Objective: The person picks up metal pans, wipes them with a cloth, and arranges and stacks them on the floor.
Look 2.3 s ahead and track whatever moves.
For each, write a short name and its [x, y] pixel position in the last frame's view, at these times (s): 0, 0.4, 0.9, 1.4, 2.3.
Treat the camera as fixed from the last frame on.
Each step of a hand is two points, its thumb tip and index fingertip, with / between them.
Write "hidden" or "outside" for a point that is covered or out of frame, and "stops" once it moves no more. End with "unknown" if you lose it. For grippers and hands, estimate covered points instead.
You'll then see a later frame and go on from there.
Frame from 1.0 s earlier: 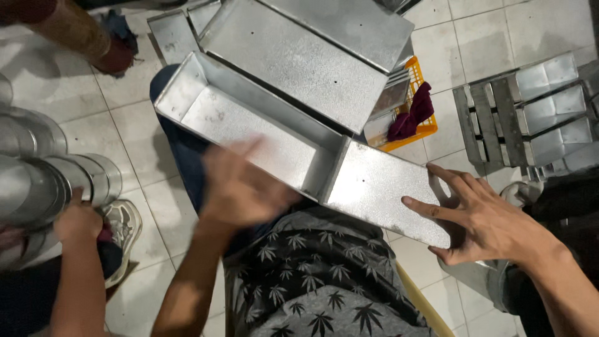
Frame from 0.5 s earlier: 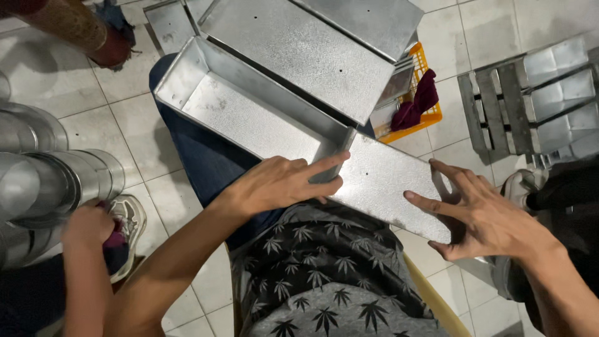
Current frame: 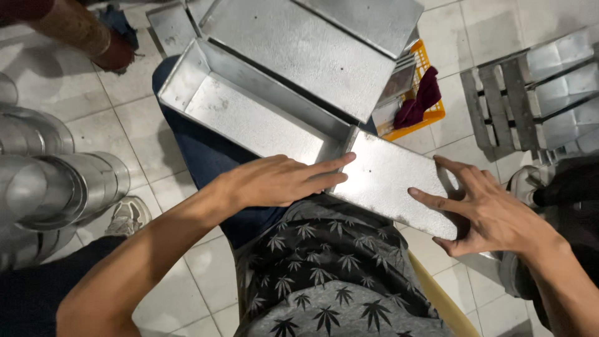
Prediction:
flat rectangular metal sliding pan lid: [401, 185] [397, 184] [403, 187] [395, 189] [347, 159]
left hand: [294, 180]/[345, 181] [304, 183]/[345, 182] [322, 195]/[346, 167] [320, 197]/[341, 174] [291, 156]/[226, 73]
right hand: [441, 248]/[414, 200] [433, 248]/[410, 200] [439, 255]/[418, 203] [430, 261]/[411, 208] [381, 237]/[361, 177]

